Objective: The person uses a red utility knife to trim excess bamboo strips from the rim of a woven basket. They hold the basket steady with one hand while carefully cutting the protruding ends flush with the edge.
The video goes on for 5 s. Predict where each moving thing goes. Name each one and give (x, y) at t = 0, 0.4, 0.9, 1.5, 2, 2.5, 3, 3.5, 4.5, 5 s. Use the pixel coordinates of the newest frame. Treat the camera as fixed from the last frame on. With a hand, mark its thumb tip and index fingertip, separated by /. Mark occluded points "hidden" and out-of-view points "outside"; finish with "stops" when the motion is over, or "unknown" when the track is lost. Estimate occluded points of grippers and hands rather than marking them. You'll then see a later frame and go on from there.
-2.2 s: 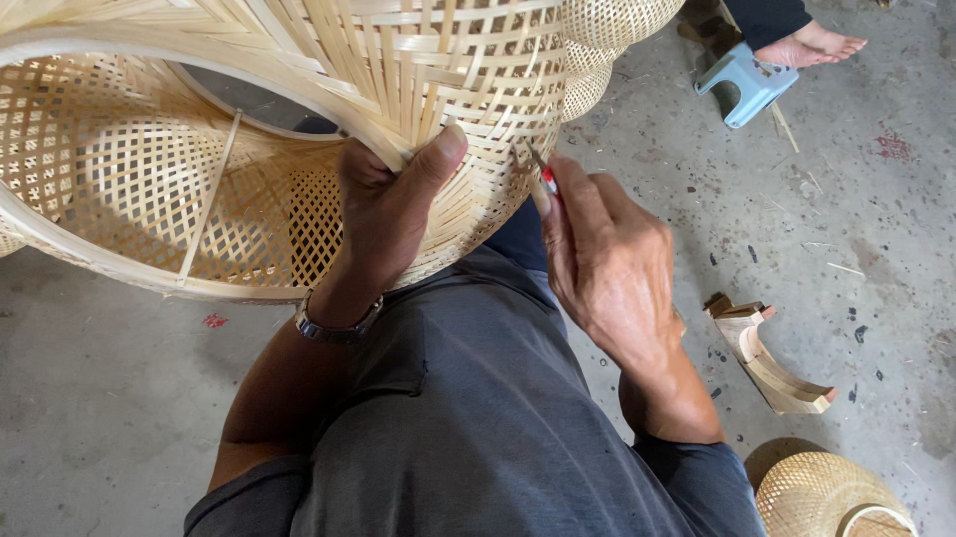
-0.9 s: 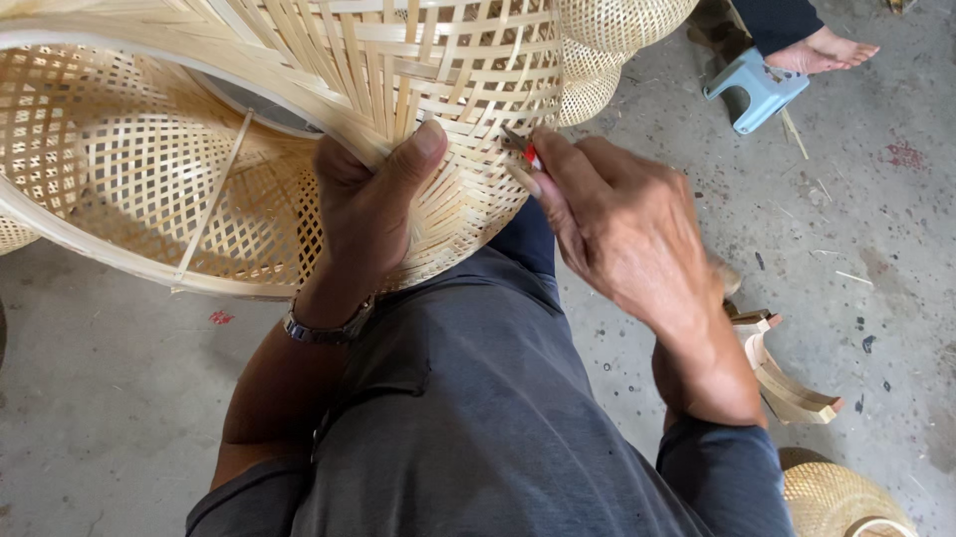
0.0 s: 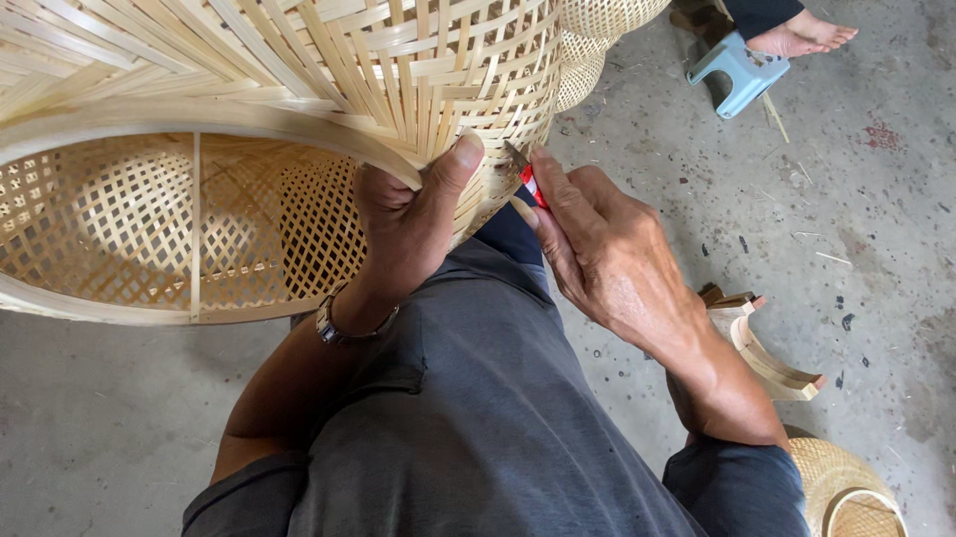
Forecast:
large woven bamboo basket: (284, 134) (284, 132) (286, 127) (280, 143) (270, 150) (266, 146) (239, 116) (231, 120) (216, 110) (222, 112)
knife with red band and wooden handle: (532, 182) (539, 178) (540, 173) (539, 162) (525, 161) (521, 145) (569, 176) (524, 168) (562, 140) (522, 164)
left hand: (469, 145)/(479, 136) (475, 148)/(483, 132) (480, 146)/(486, 129) (488, 149)/(482, 124) (474, 146)/(470, 127) (463, 141)/(465, 125) (413, 121)/(409, 112) (405, 124)/(404, 124) (396, 111)/(386, 104) (412, 123)/(411, 127)
right hand: (532, 217)/(533, 150) (539, 204)/(544, 148) (541, 200)/(548, 147) (538, 189)/(541, 140) (528, 185)/(532, 132) (529, 178)/(538, 118) (507, 173)/(523, 121) (455, 165)/(465, 119) (530, 148)/(528, 96) (499, 141)/(503, 99)

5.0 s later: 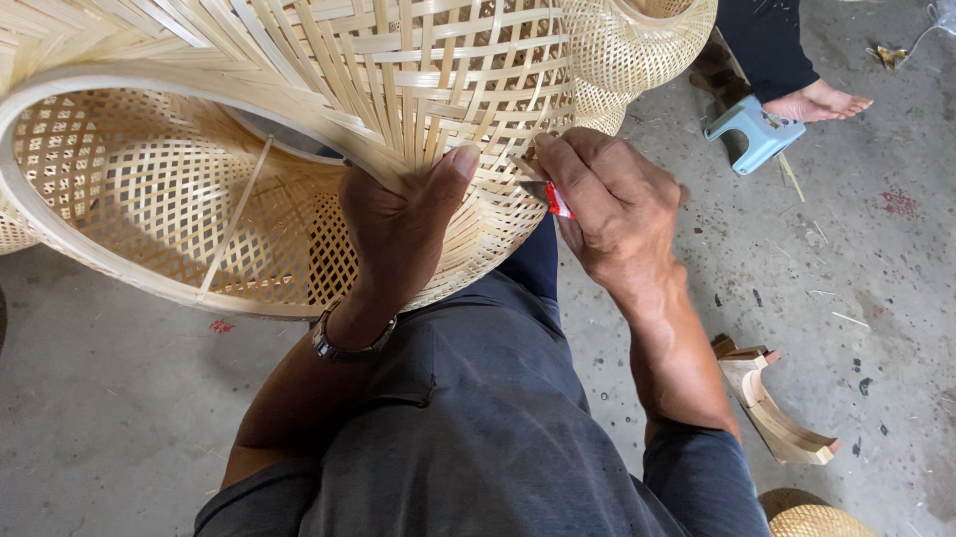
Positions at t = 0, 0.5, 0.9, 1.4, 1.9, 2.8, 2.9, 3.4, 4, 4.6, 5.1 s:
large woven bamboo basket: (296, 134) (305, 136) (304, 137) (296, 133) (294, 139) (299, 132) (297, 135) (300, 146) (327, 160) stops
knife with red band and wooden handle: (557, 200) (544, 227) (539, 227) (557, 234) (525, 223) (609, 160) (610, 158) (585, 208) (596, 228) (543, 219) (539, 208)
left hand: (461, 155)/(459, 159) (466, 161)/(456, 211) (467, 159)/(460, 194) (447, 166)/(452, 198) (449, 166)/(466, 188) (394, 158)/(382, 153) (309, 111)/(327, 83) (452, 115)/(422, 54) (484, 159)/(438, 118) (491, 165)/(429, 108) (490, 166)/(439, 123)
right hand: (537, 177)/(546, 141) (535, 173)/(545, 150) (534, 178)/(541, 157) (522, 198)/(536, 170) (518, 177)/(525, 148) (547, 182)/(588, 82) (546, 179)/(588, 88) (535, 210)/(572, 154) (598, 231)/(600, 178) (519, 227)/(570, 158) (522, 214)/(550, 165)

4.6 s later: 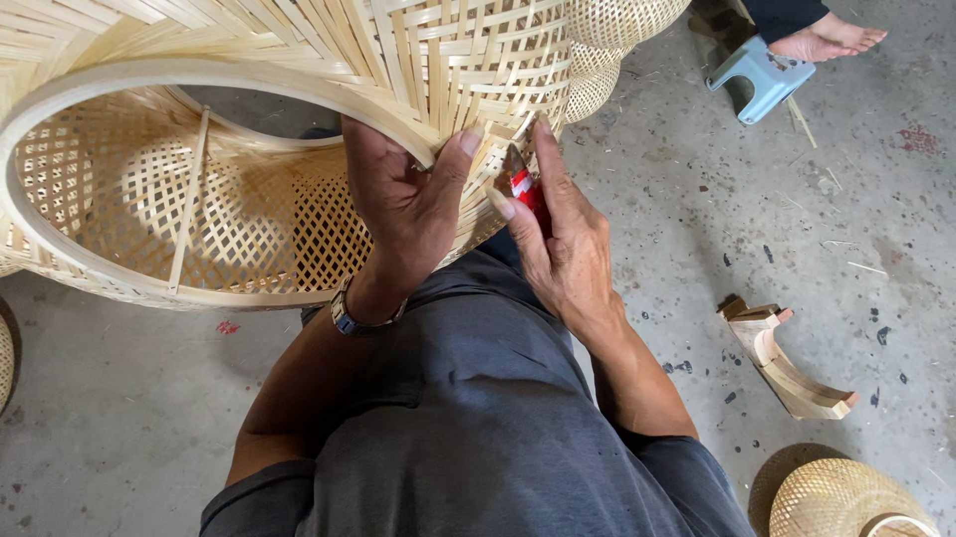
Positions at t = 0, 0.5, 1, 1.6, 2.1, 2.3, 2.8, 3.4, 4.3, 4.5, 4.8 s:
large woven bamboo basket: (291, 142) (289, 144) (285, 143) (282, 142) (281, 141) (278, 140) (258, 139) stops
knife with red band and wooden handle: (524, 188) (520, 178) (519, 180) (511, 173) (539, 169) (485, 223) (539, 181) (492, 173) (485, 173) (483, 174) (529, 156)
left hand: (465, 136)/(392, 79) (464, 136)/(405, 94) (462, 134)/(398, 90) (462, 132)/(400, 89) (464, 133)/(401, 90) (455, 119)/(392, 76) (417, 107)/(355, 55) (436, 113)/(373, 63) (445, 115)/(381, 67) (437, 117)/(376, 76) (430, 101)/(373, 69)
right hand: (500, 199)/(546, 121) (504, 185)/(527, 131) (496, 190)/(541, 116) (494, 183)/(517, 127) (524, 173)/(541, 133) (480, 220)/(473, 183) (522, 189)/(576, 107) (467, 191)/(491, 117) (473, 187)/(478, 129) (471, 191)/(474, 136) (508, 181)/(517, 126)

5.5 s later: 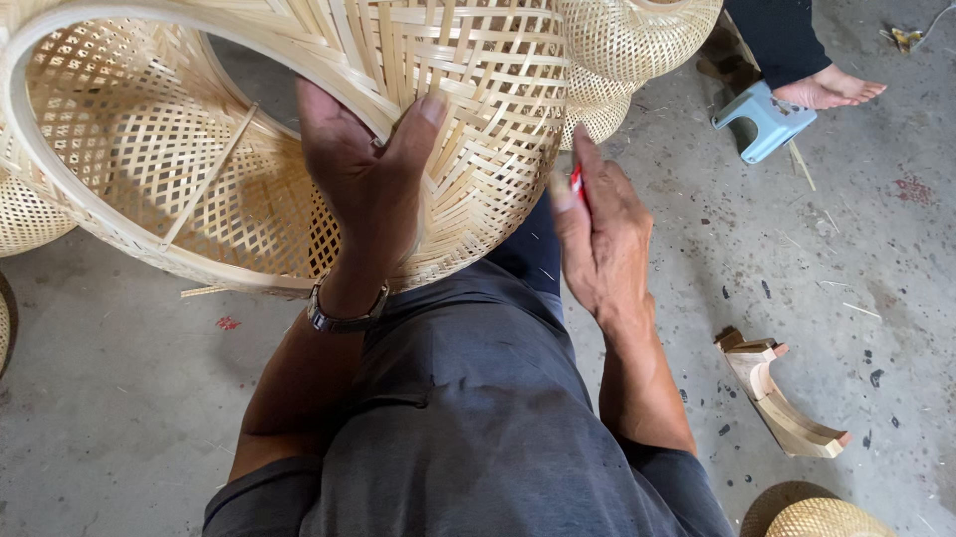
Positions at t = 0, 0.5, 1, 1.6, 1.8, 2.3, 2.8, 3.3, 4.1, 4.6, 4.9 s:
large woven bamboo basket: (291, 137) (302, 144) (297, 162) (317, 160) (319, 160) (322, 160) (320, 158) (320, 161) (322, 160) (330, 160) (330, 160)
knife with red band and wooden handle: (577, 185) (584, 200) (574, 211) (536, 221) (533, 219) (531, 214) (529, 207) (523, 202) (530, 212) (543, 207) (544, 201)
left hand: (431, 103)/(369, 55) (429, 119)/(389, 54) (456, 112)/(421, 57) (467, 154)/(421, 119) (469, 154)/(423, 125) (480, 158)/(439, 137) (482, 157)/(441, 137) (485, 153)/(437, 123) (490, 159)/(418, 102) (508, 166)/(441, 120) (508, 160)/(437, 112)
right hand: (558, 184)/(585, 131) (533, 179)/(564, 132) (532, 198)/(559, 153) (527, 234)/(538, 209) (525, 231)/(532, 208) (526, 228)/(530, 207) (532, 228)/(539, 200) (523, 225)/(534, 185) (524, 225)/(532, 196) (541, 227)/(561, 216) (544, 219)/(551, 198)

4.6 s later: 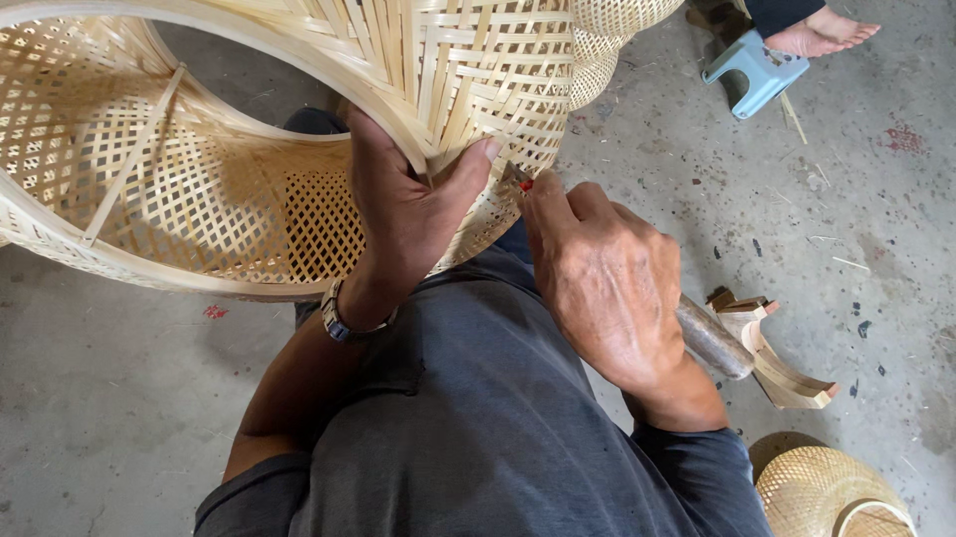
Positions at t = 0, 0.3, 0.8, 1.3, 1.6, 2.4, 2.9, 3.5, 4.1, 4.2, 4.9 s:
large woven bamboo basket: (291, 143) (292, 143) (282, 141) (283, 141) (284, 139) (262, 134) (264, 132) (264, 130) (261, 128) (261, 128) (269, 132)
knife with red band and wooden handle: (527, 186) (529, 180) (522, 185) (530, 169) (533, 169) (527, 184) (512, 179) (511, 170) (501, 171) (501, 170) (505, 182)
left hand: (489, 142)/(413, 93) (489, 135)/(407, 85) (464, 125)/(382, 84) (474, 132)/(388, 76) (466, 128)/(390, 79) (438, 135)/(387, 98) (423, 132)/(390, 98) (420, 140)/(399, 110) (438, 135)/(390, 99) (440, 134)/(393, 102) (449, 139)/(399, 101)
right hand: (526, 208)/(548, 196) (529, 199)/(537, 176) (518, 198)/(523, 162) (531, 184)/(533, 166) (525, 176)/(522, 170) (515, 197)/(533, 149) (508, 194)/(516, 159) (516, 188)/(522, 166) (500, 194)/(514, 150) (500, 192)/(516, 149) (505, 193)/(513, 158)

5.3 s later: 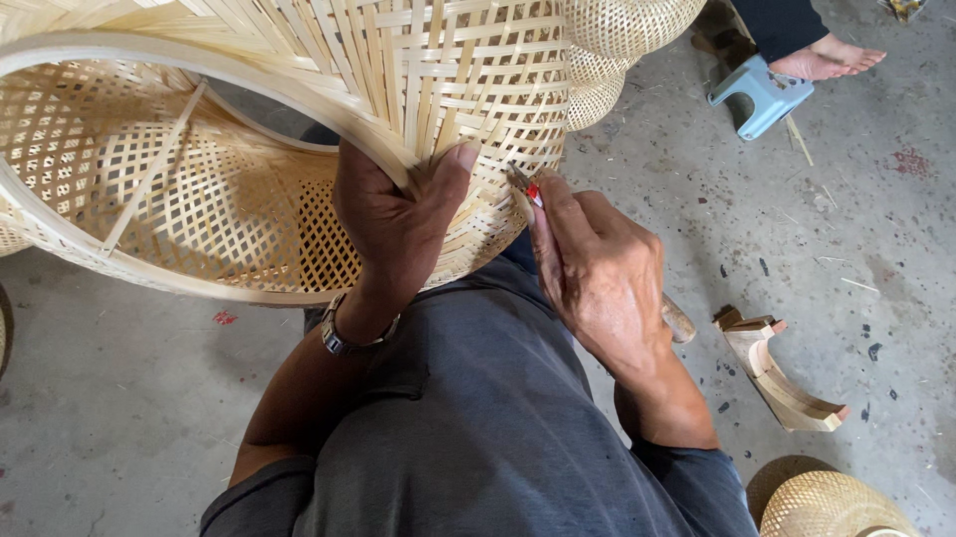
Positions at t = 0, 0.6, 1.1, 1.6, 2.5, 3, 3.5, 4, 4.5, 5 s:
large woven bamboo basket: (291, 146) (294, 146) (289, 145) (285, 144) (282, 138) (306, 140) (306, 151) (316, 159) (310, 160) (285, 154)
knife with red band and wooden handle: (533, 194) (524, 187) (526, 185) (545, 196) (578, 153) (585, 172) (593, 203) (559, 223) (557, 221) (599, 180)
left hand: (462, 148)/(420, 123) (467, 148)/(424, 124) (462, 141)/(427, 127) (462, 146)/(423, 131) (379, 49)/outside (430, 78)/(391, 13) (452, 50)/(449, 32) (466, 50)/(458, 31) (455, 58)/(450, 25) (412, 80)/(392, 26)
right hand: (533, 211)/(542, 176) (525, 211)/(551, 180) (524, 197)/(528, 168) (531, 201)/(546, 155) (515, 160)/(552, 82) (529, 176)/(567, 109) (540, 181)/(574, 139) (502, 205)/(516, 170) (498, 208)/(509, 176) (588, 175)/(595, 135)

